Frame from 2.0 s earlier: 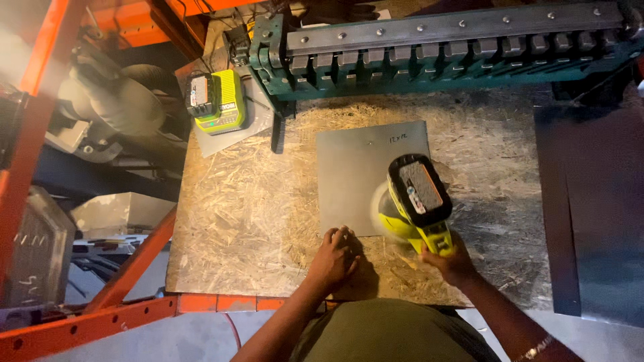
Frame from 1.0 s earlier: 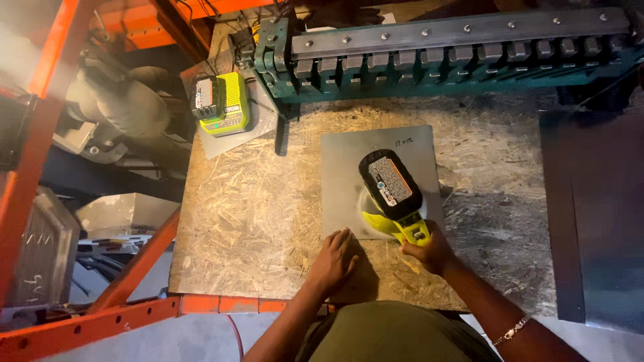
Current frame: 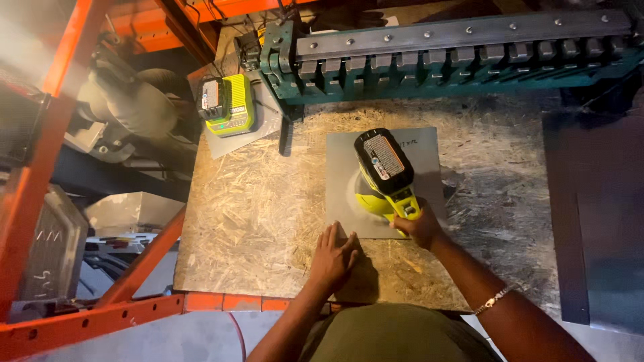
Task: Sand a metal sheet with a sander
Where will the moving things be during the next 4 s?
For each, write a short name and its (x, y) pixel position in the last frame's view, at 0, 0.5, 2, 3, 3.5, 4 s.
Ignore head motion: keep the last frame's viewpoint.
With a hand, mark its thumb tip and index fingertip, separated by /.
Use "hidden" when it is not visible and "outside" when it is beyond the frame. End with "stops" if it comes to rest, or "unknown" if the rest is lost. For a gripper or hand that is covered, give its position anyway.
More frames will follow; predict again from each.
yellow-green cordless sander: (384, 177) (396, 181) (411, 157) (431, 181) (422, 166) (434, 199)
square gray metal sheet: (384, 184) (379, 183) (372, 202) (372, 191) stops
left hand: (356, 251)/(353, 234) (366, 260)/(358, 236) (366, 236)/(354, 210) (354, 236)/(338, 204) (361, 235)/(342, 205) (362, 240)/(337, 211)
right hand: (391, 225)/(396, 219) (406, 228)/(409, 219) (415, 197)/(419, 195) (430, 217)/(438, 214) (430, 211)/(435, 205) (432, 244)/(440, 238)

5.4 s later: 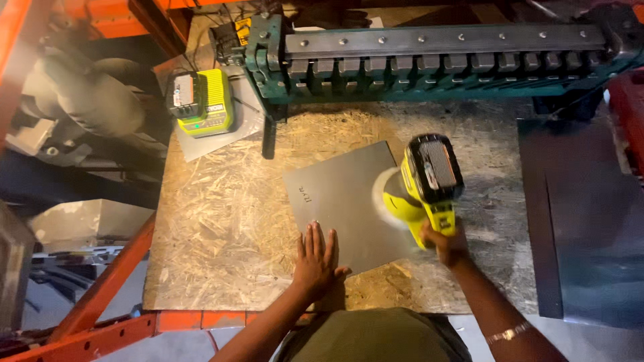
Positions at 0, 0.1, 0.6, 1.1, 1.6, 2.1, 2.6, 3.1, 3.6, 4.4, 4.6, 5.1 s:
yellow-green cordless sander: (425, 189) (424, 178) (390, 150) (395, 155) (420, 185) (431, 227) (391, 212) (393, 178) (421, 179) (409, 204) (408, 196) (415, 205)
square gray metal sheet: (354, 209) (354, 210) (357, 214) (358, 213) (358, 207) (357, 207) (354, 203) (352, 199) (353, 195) (353, 197) (353, 198) (350, 206)
left hand: (349, 268)/(332, 231) (349, 270)/(332, 232) (345, 274)/(332, 233) (345, 274)/(332, 232) (349, 269)/(335, 228) (348, 268)/(335, 228) (354, 267)/(328, 226) (355, 264)/(326, 222) (348, 257)/(324, 214) (347, 259)/(323, 215) (347, 262)/(324, 217) (341, 276)/(325, 229)
right hand: (423, 231)/(426, 229) (421, 217)/(424, 219) (393, 188)/(397, 185) (396, 196)/(402, 191) (417, 228)/(422, 221) (429, 277)/(434, 266) (394, 265)/(402, 255) (392, 217)/(404, 211) (415, 220)/(421, 215) (408, 251)/(414, 245) (406, 236)/(414, 234) (413, 249)/(417, 246)

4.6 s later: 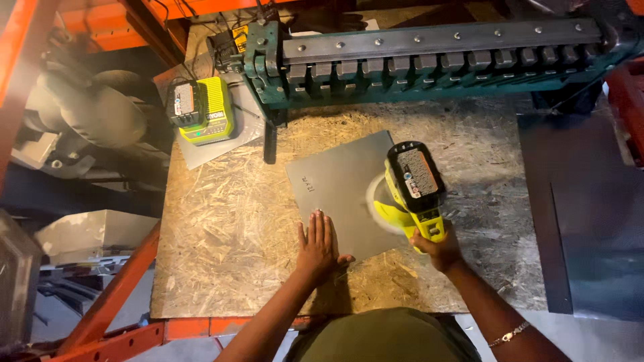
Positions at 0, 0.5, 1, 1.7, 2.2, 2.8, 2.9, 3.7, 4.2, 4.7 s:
yellow-green cordless sander: (411, 194) (418, 203) (371, 166) (364, 155) (395, 161) (359, 151) (345, 154) (298, 175) (375, 150) (374, 154)
square gray metal sheet: (356, 198) (353, 207) stops
left hand: (352, 263)/(328, 219) (347, 277)/(329, 230) (345, 265)/(331, 228) (334, 260)/(324, 230) (337, 259)/(326, 228) (338, 261)/(325, 230) (337, 262)/(326, 230) (341, 261)/(328, 230) stops
right hand: (411, 234)/(418, 232) (418, 247)/(422, 244) (376, 204)/(383, 204) (373, 196)/(370, 190) (399, 205)/(403, 201) (367, 191)/(371, 187) (354, 194)/(355, 191) (320, 215)/(325, 211) (377, 192)/(378, 188) (376, 198)/(380, 194)

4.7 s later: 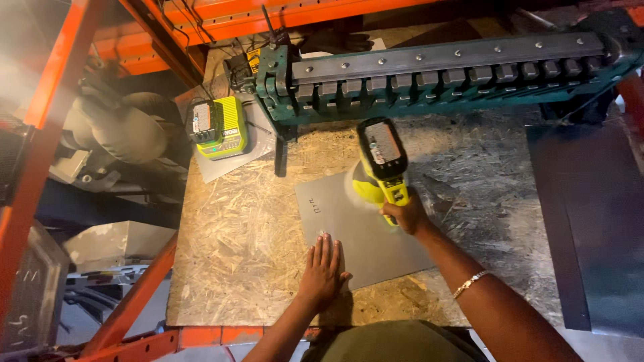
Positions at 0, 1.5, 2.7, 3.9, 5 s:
yellow-green cordless sander: (380, 168) (307, 185) (401, 174) (303, 194) (407, 182)
square gray metal sheet: (364, 223) (365, 222) (364, 213) stops
left hand: (351, 273)/(338, 243) (350, 272)/(341, 243) (359, 271)/(350, 242) (368, 286)/(350, 251) (370, 285)/(351, 250)
right hand: (383, 211)/(387, 206) (323, 228)/(321, 221) (401, 216)/(407, 212) (323, 233)/(324, 229) (407, 225)/(414, 226)

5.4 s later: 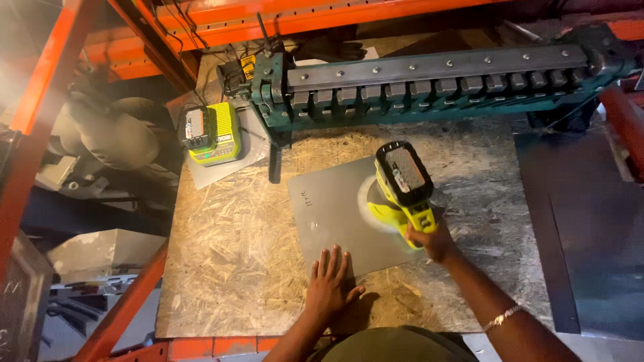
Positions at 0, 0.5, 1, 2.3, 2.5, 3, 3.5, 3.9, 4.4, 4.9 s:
yellow-green cordless sander: (401, 192) (412, 229) (390, 209) (428, 234) (421, 226) (412, 202) (377, 181) (359, 187) (392, 208) (388, 186)
left hand: (364, 289)/(347, 253) (361, 286)/(346, 253) (356, 288)/(346, 255) (357, 286)/(347, 255) (359, 287)/(347, 254) (361, 286)/(350, 253) (361, 286)/(350, 253) (357, 284)/(339, 254) (356, 286)/(345, 253) (337, 285)/(348, 263)
right hand: (406, 236)/(412, 233) (417, 279)/(421, 274) (400, 252)/(401, 245) (433, 286)/(435, 282) (424, 276)/(426, 275) (410, 243)/(413, 243) (381, 222)/(385, 218) (366, 230)/(368, 227) (398, 255)/(401, 250) (392, 230)/(397, 229)

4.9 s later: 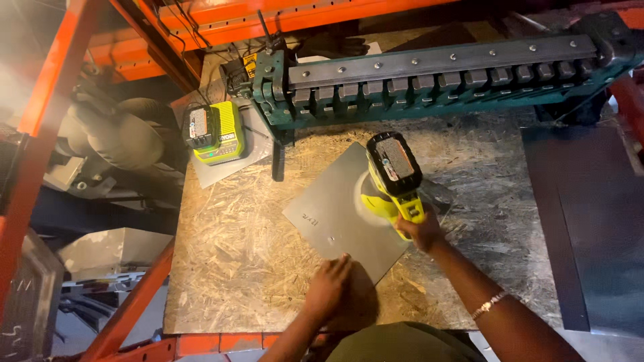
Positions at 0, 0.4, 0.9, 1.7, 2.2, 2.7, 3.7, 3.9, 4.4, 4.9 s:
yellow-green cordless sander: (391, 182) (380, 200) (398, 208) (401, 196) (393, 169) (373, 163) (392, 165) (376, 166) (371, 177) (402, 171)
left hand: (341, 281)/(352, 259) (309, 232)/(318, 207) (311, 236)/(313, 211) (354, 265)/(331, 238) (365, 273)/(346, 245) (366, 275)/(347, 246) (351, 277)/(338, 246) stops
right hand: (396, 226)/(401, 225) (384, 245)/(397, 232) (398, 254)/(412, 238) (405, 240)/(407, 236) (394, 211)/(396, 207) (377, 203)/(381, 201) (393, 204)/(397, 203) (379, 207)/(385, 206) (378, 218)/(384, 216) (399, 212)/(403, 211)

